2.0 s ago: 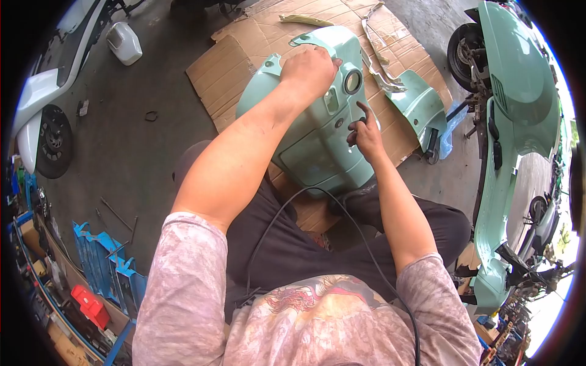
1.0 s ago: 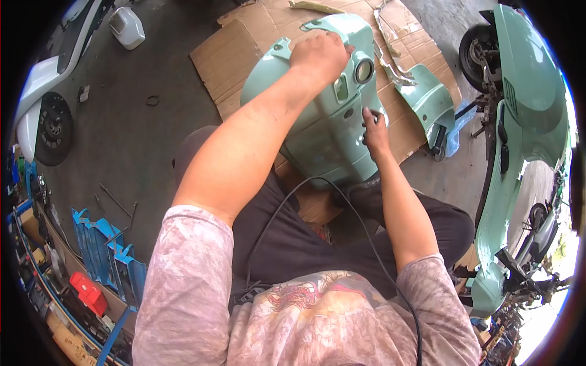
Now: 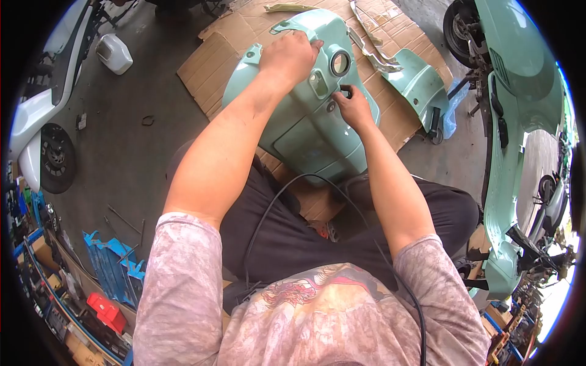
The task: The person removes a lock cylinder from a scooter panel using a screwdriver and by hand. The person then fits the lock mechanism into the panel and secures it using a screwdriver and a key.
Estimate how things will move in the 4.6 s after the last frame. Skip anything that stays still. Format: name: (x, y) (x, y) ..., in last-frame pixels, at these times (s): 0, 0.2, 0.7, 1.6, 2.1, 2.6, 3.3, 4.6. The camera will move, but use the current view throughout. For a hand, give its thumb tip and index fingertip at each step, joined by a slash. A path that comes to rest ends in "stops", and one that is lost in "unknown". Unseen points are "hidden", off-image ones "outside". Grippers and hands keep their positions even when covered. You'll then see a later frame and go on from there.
mint green scooter panel with glovebox door: (309, 102) (307, 103) (306, 102) (308, 102) (309, 101) (310, 104) (328, 104) (351, 106)
black-handled key: (346, 90) (345, 85) (361, 113) (343, 112) (343, 115) (385, 149) (396, 161) (390, 161)
small black lock mechanism: (331, 107) (330, 108) (330, 107) (331, 106) (332, 108) (368, 130) (376, 139) hidden
left hand: (320, 42)/(298, 46) (319, 44)/(299, 46) (320, 42)/(298, 45) (320, 42)/(299, 45) (321, 41)/(299, 45) (320, 42)/(299, 39) (373, 139)/(375, 134) (373, 146)/(383, 143)
right hand: (332, 92)/(344, 87) (330, 88)/(345, 85) (365, 100)/(360, 96) (342, 117)/(343, 110) (349, 110)/(342, 117) (390, 142)/(384, 147) (397, 162)/(397, 162) (395, 159)/(391, 162)

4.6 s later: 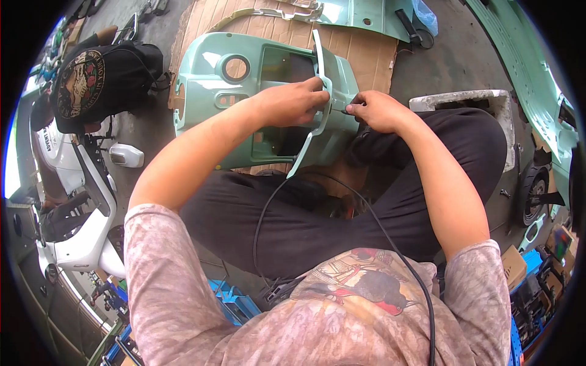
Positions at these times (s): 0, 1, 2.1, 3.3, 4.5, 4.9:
mint green scooter panel with glovebox door: (261, 99) (251, 110) (250, 111) (262, 114) (245, 110) (245, 109)
black-handled key: (350, 112) hidden hidden (346, 123) hidden hidden
small black lock mechanism: hidden (333, 109) (332, 108) (299, 103) (298, 107) (301, 101)
left hand: (310, 114)/(321, 103) (332, 115)/(333, 102) (331, 115)/(331, 101) (301, 103)/(301, 97) (299, 97)/(308, 100) (303, 93)/(306, 100)
right hand: (347, 109)/(355, 111) (342, 109)/(338, 102) (340, 107)/(334, 103) (344, 111)/(342, 93) (318, 145)/(300, 101) (322, 146)/(303, 101)

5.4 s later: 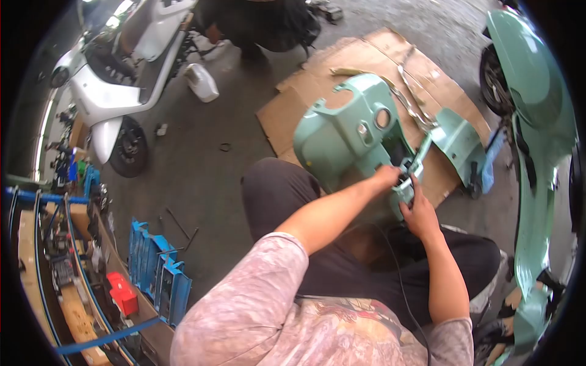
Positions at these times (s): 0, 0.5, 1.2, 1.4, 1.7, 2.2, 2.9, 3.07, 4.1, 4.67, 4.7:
left hand: (400, 172)/(402, 177) (401, 170)/(404, 176) (406, 176)/(409, 182) (406, 176)/(409, 182) (407, 176)/(409, 182) (406, 177)/(408, 182) (407, 175)/(408, 181) (406, 176)/(408, 182) (411, 177)/(407, 182) (405, 174)/(408, 181) (405, 174)/(408, 181)
right hand: (404, 205)/(415, 174) (411, 199)/(422, 178) (403, 207)/(412, 178) (404, 207)/(412, 179) (404, 206)/(412, 178) (405, 205)/(413, 178) (403, 205)/(414, 178) (403, 205)/(413, 179) (422, 191)/(420, 200) (419, 189)/(418, 203) (419, 189)/(418, 204)

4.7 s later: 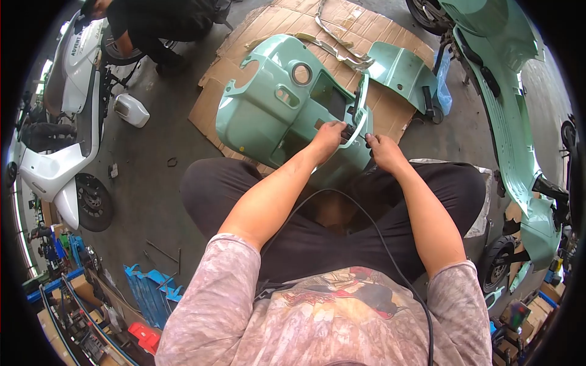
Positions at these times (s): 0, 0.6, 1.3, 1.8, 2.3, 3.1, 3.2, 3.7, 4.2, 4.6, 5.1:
mint green scooter panel with glovebox door: (293, 111) (307, 111) (310, 114) (311, 114) (315, 113) (316, 112) (316, 113) (306, 112) (302, 110) stops
small black lock mechanism: (347, 133) (342, 132) (347, 124) (357, 134) (363, 134) (357, 128) (355, 128) (346, 129) stops
left hand: (345, 123)/(351, 129) (343, 122)/(347, 126) (347, 126)/(347, 121) (352, 135)/(355, 132) (357, 142)/(363, 136) (356, 133)/(357, 125) (355, 132)/(355, 125) (347, 127)/(346, 123) (348, 128)/(350, 126) stops
right hand: (366, 133)/(372, 149) (367, 131)/(365, 140) (365, 137)/(367, 141) (371, 144)/(374, 152) (374, 143)/(378, 155) (373, 142)/(374, 152) (372, 141)/(374, 151) (369, 138)/(369, 146) (376, 136)/(370, 151) (374, 140)/(370, 142) (373, 140)/(368, 142)

